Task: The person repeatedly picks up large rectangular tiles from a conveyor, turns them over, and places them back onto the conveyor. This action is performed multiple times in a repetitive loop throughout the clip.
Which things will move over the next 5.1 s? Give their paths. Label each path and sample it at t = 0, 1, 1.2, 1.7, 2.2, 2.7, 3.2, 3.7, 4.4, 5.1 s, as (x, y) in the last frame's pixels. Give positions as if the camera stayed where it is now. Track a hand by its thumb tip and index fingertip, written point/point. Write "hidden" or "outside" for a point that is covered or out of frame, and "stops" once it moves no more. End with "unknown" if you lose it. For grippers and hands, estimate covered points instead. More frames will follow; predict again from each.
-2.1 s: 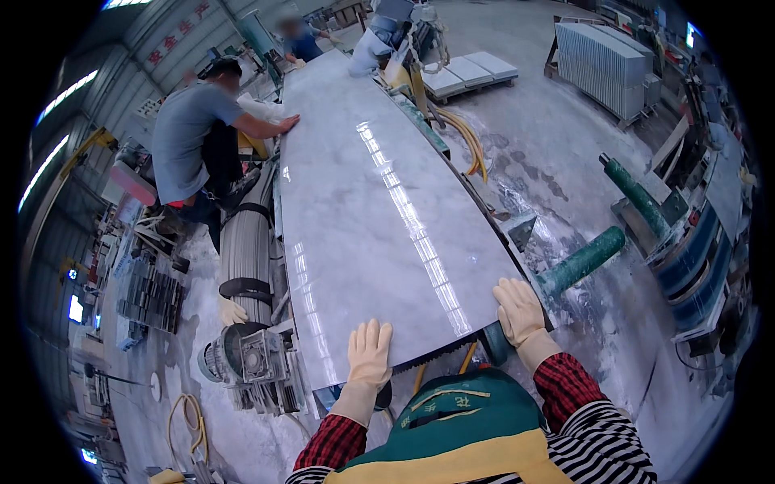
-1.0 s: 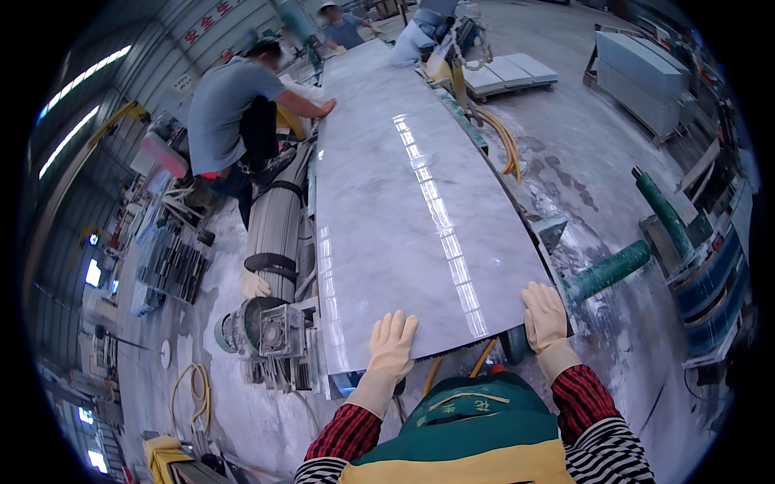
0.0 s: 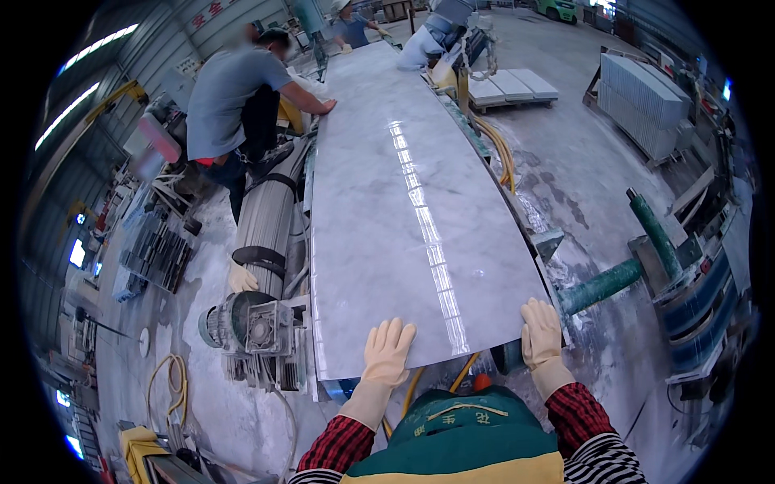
polished light grey marble tile: (420, 298) (421, 275) (414, 273) (413, 280) (439, 288) (400, 307) (421, 286) (421, 280) (400, 326) (439, 343)
left hand: (403, 364)/(412, 327) (345, 348)/(369, 314) (335, 349)/(361, 309) (339, 356)/(353, 309) (355, 353)/(384, 320) (401, 376)/(408, 353) (378, 412)/(375, 397) (383, 399)/(378, 372) (338, 377)/(350, 363) (400, 315)/(389, 298)
right hand: (525, 326)/(525, 307) (518, 356)/(509, 348) (510, 352)/(500, 344) (508, 347)/(498, 341) (448, 365)/(436, 348) (456, 336)/(452, 340) (487, 304)/(483, 308) (497, 293)/(489, 300) (483, 333)/(477, 338) (459, 395)/(456, 398)

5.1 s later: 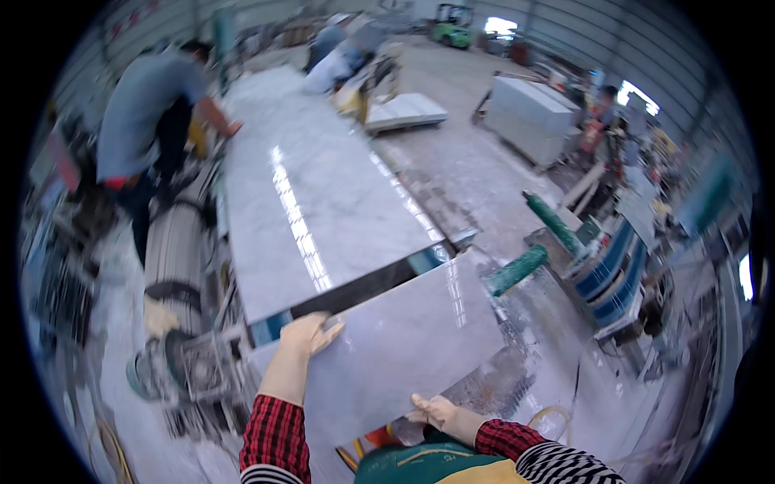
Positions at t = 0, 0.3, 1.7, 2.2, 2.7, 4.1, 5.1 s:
polished light grey marble tile: (381, 351) (437, 339) (605, 299) (611, 284) (623, 267) (633, 243) (633, 236)
left hand: (343, 329)/(325, 316) (316, 348)/(296, 351) (560, 282)/(553, 291) (572, 275)/(565, 287) (586, 264)/(584, 267) (597, 259)/(594, 267) (602, 245)/(600, 251)
right hand: (414, 396)/(409, 401) (411, 415)/(411, 433) (606, 343)/(595, 339) (610, 342)/(598, 349) (635, 308)/(623, 313) (621, 315)/(611, 317) (623, 295)/(617, 300)

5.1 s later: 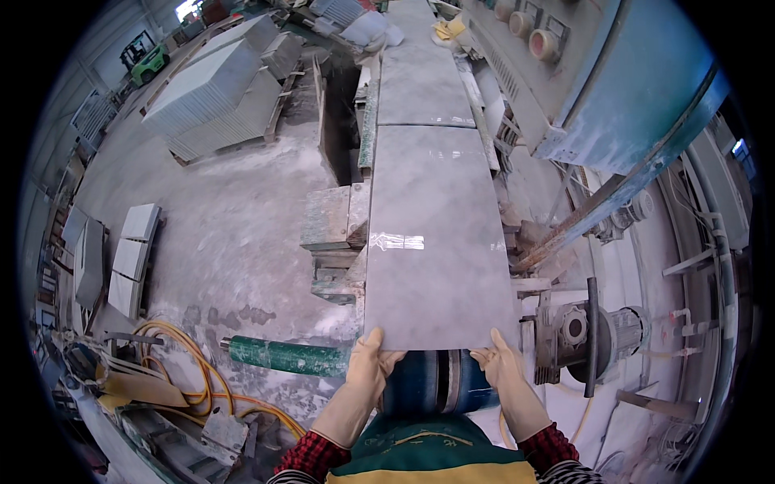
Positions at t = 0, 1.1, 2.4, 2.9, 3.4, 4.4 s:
polished light grey marble tile: (436, 224) (420, 239) stops
left hand: (379, 328)/(389, 325) (361, 376)/(372, 367) outside/(300, 478) outside outside outside
right hand: (493, 328)/(487, 346) (515, 292)/(507, 322) (474, 375)/(483, 356) (410, 443)/(417, 427) (442, 445)/(448, 434) outside

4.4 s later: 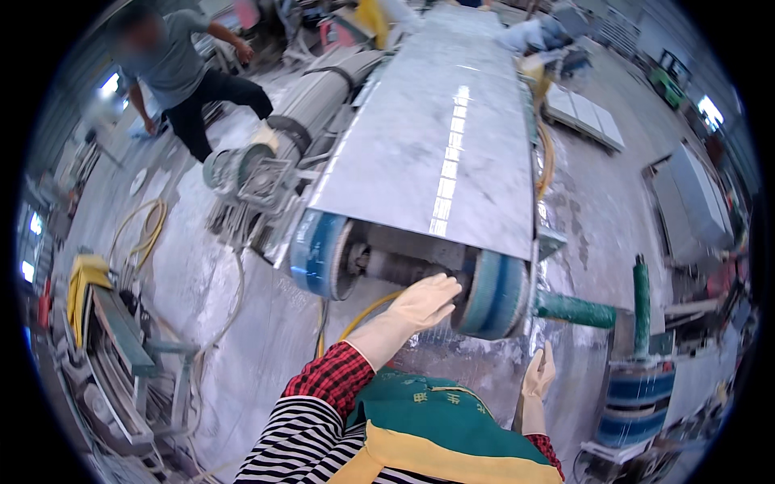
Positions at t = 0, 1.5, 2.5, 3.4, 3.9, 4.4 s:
left hand: (450, 310)/(457, 289) (358, 246)/(356, 210) (360, 233)/(375, 204) (357, 238)/(377, 209) (361, 237)/(381, 216) (349, 227)/(377, 205)
right hand: (538, 352)/(545, 343) (479, 254)/(489, 235) (466, 263)/(483, 240) (463, 271)/(481, 246) (477, 263)/(483, 247) (462, 295)/(481, 272)

